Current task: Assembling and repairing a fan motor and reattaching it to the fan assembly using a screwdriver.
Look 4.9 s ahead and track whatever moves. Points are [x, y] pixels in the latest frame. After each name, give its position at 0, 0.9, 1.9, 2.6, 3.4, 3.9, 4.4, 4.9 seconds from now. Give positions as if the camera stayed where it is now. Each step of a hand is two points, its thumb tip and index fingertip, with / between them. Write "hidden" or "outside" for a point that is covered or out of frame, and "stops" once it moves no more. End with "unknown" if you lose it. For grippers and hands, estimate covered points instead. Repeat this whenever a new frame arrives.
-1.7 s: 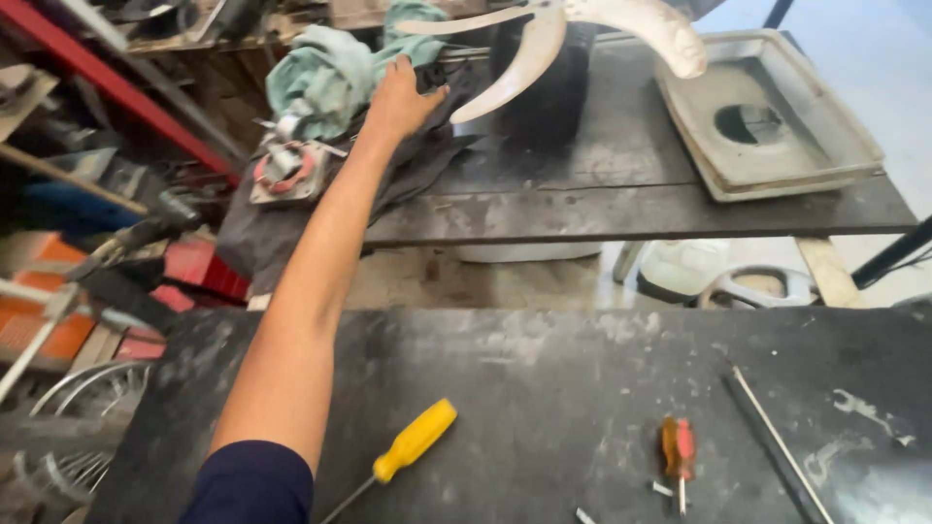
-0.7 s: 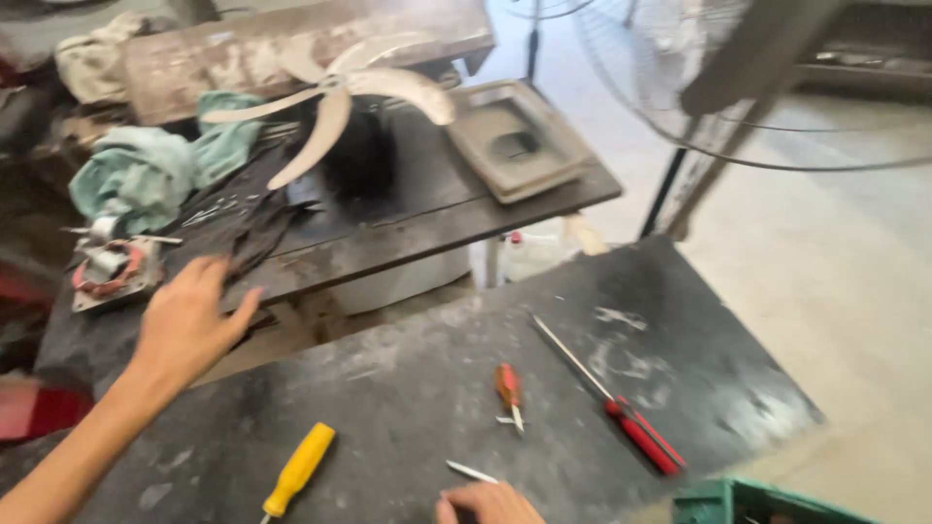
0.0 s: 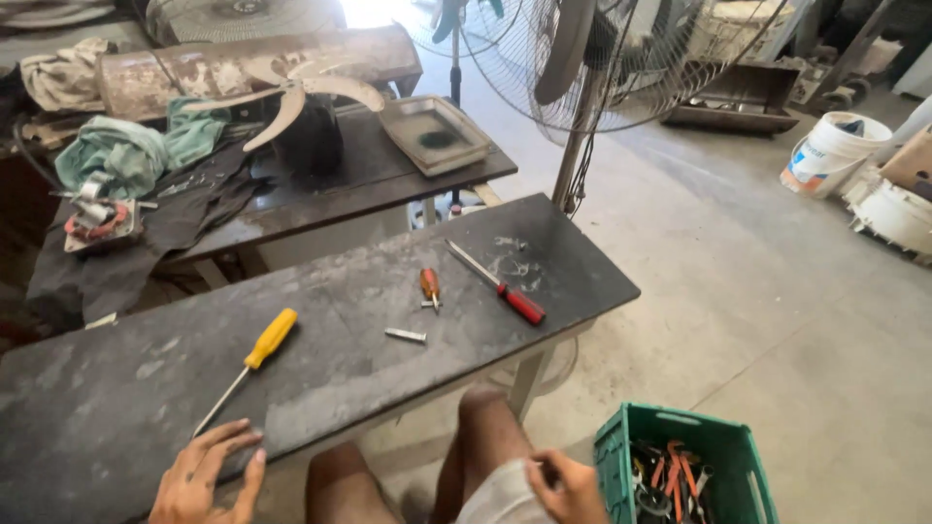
yellow-handled screwdriver: [258, 357] [258, 357] [258, 357] [258, 357] [258, 357] [274, 343] [316, 313] [491, 203]
short silver metal pin: [406, 335] [406, 335] [406, 335] [403, 328] [223, 203] [181, 156] hidden hidden
left hand: [258, 450]/[259, 436] [426, 331]/[426, 313] [392, 325]/[405, 327] [315, 284]/[324, 289] [191, 225]/[183, 209] [284, 291]/[254, 297] [282, 300]/[298, 277] [479, 163]/[494, 153]
right hand: [526, 469]/[530, 465] [536, 258]/[533, 242] [530, 258]/[531, 254] [402, 333]/[410, 304] [222, 206]/[228, 214] [300, 239]/[303, 249] [424, 199]/[423, 206] [490, 138]/[478, 159]

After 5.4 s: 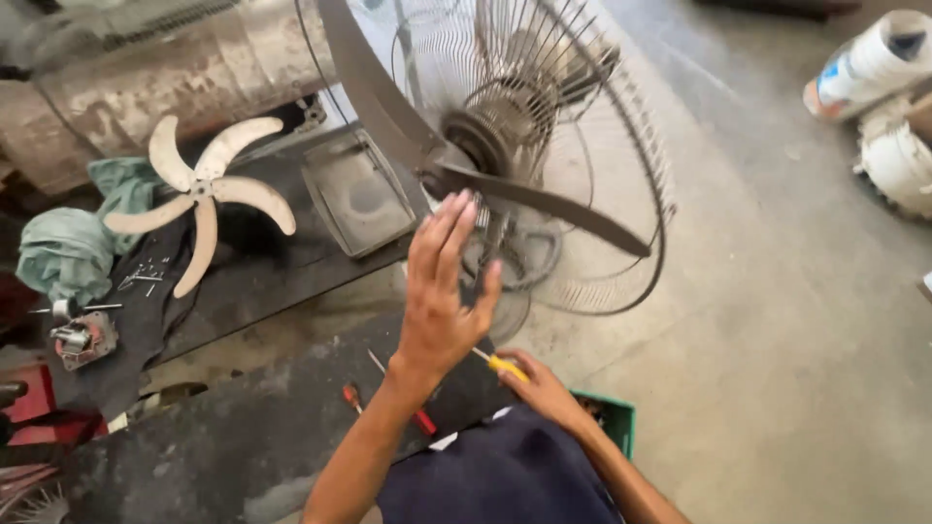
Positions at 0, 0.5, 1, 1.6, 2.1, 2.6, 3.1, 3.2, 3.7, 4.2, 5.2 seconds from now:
yellow-handled screwdriver: [498, 364] [625, 432] [620, 417] [611, 415] [608, 409] [708, 355] [736, 87] [724, 81] [721, 69] [721, 75] [720, 77]
pedestal fan with dark blades and wire guard: [484, 146] [472, 154] [463, 156] [458, 158] [461, 161] [488, 152] [481, 141] [478, 136] [478, 135] [477, 136] [489, 144]
left hand: [494, 260]/[473, 212] [511, 286]/[542, 262] [457, 257]/[469, 235] [431, 212]/[423, 204] [446, 198]/[418, 173] [472, 199]/[442, 184] [454, 198]/[427, 193] [449, 193]/[427, 189] [444, 187]/[426, 197] [443, 186]/[428, 198] [511, 224]/[500, 223]
right hand: [500, 372]/[493, 358] [650, 444]/[617, 398] [652, 431]/[637, 398] [641, 422]/[625, 395] [635, 418]/[621, 388] [698, 370]/[716, 316] [642, 120]/[713, 82] [647, 113]/[693, 94] [647, 99]/[692, 79] [647, 101]/[687, 85] [722, 106]/[695, 87]

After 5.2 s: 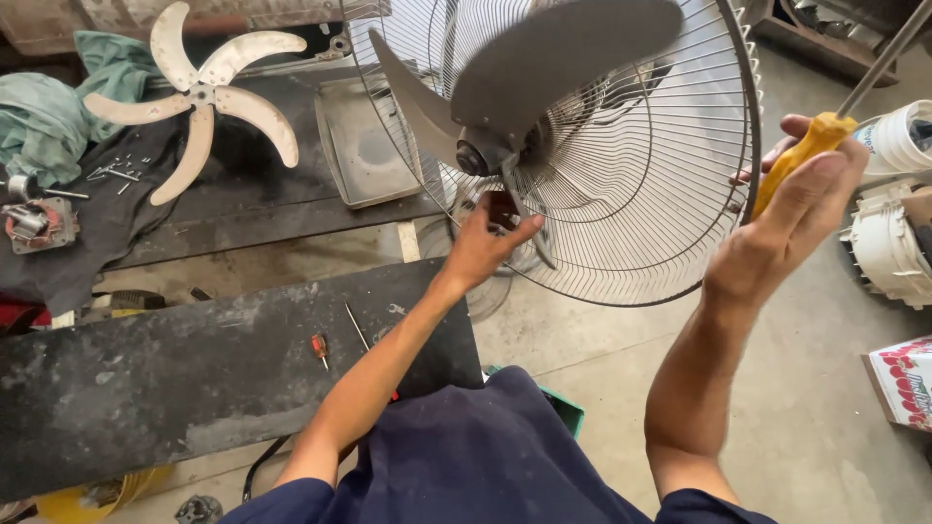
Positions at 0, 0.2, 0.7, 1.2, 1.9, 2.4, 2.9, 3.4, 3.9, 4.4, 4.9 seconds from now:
yellow-handled screwdriver: [830, 131] [828, 131] [827, 129] [829, 129] [835, 130] [723, 217] [489, 249] [504, 281] [551, 307] [545, 321] [464, 344]
pedestal fan with dark blades and wire guard: [527, 128] [526, 129] [519, 121] [525, 126] [517, 115] [519, 127] [522, 115] [520, 114] [530, 123] [501, 103] [495, 112]
left hand: [542, 221]/[526, 215] [547, 212]/[541, 214] [525, 202]/[543, 213] [504, 196]/[500, 187] [489, 183]/[463, 152] [459, 113]/[456, 54] [440, 89]/[476, 70] [440, 137]/[440, 87] [396, 219]/[419, 256] [329, 125]/[363, 186] [278, 132]/[322, 169]
right hand: [832, 164]/[799, 134] [832, 162]/[795, 140] [826, 159]/[795, 137] [841, 174]/[799, 138] [845, 173]/[802, 137] [712, 246]/[700, 217] [511, 284]/[499, 260] [523, 306]/[510, 292] [563, 321]/[551, 313] [555, 339]/[543, 326] [469, 359]/[472, 344]

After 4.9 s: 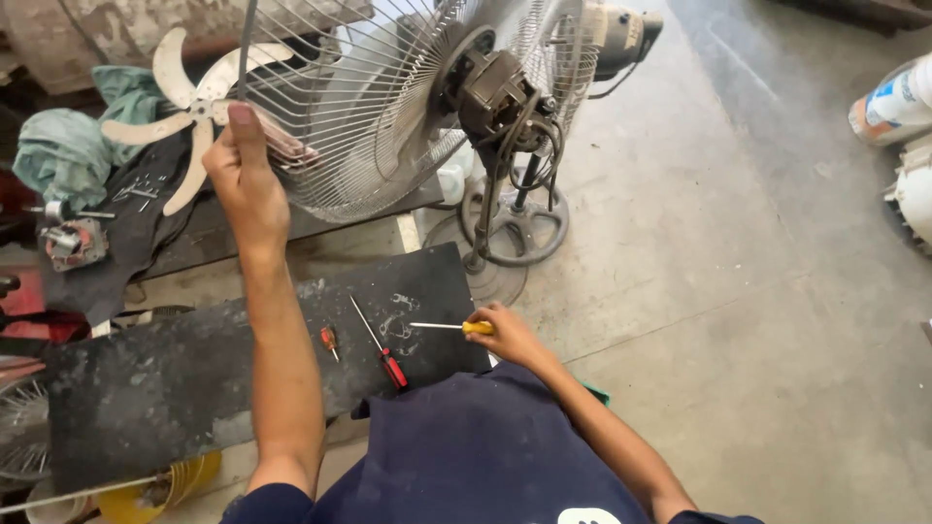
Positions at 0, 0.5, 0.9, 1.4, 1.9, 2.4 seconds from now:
yellow-handled screwdriver: [463, 326] [428, 334] stops
left hand: [235, 118]/[286, 153] [292, 180]/[302, 177] [293, 230]/[288, 215] [344, 252]/[342, 246] [391, 268]/[387, 263] [387, 276]/[385, 266]
right hand: [466, 338]/[468, 324] [436, 342]/[438, 329] [441, 338]/[440, 313] [469, 302]/[469, 299] [539, 266]/[537, 269] [595, 417]/[602, 431]

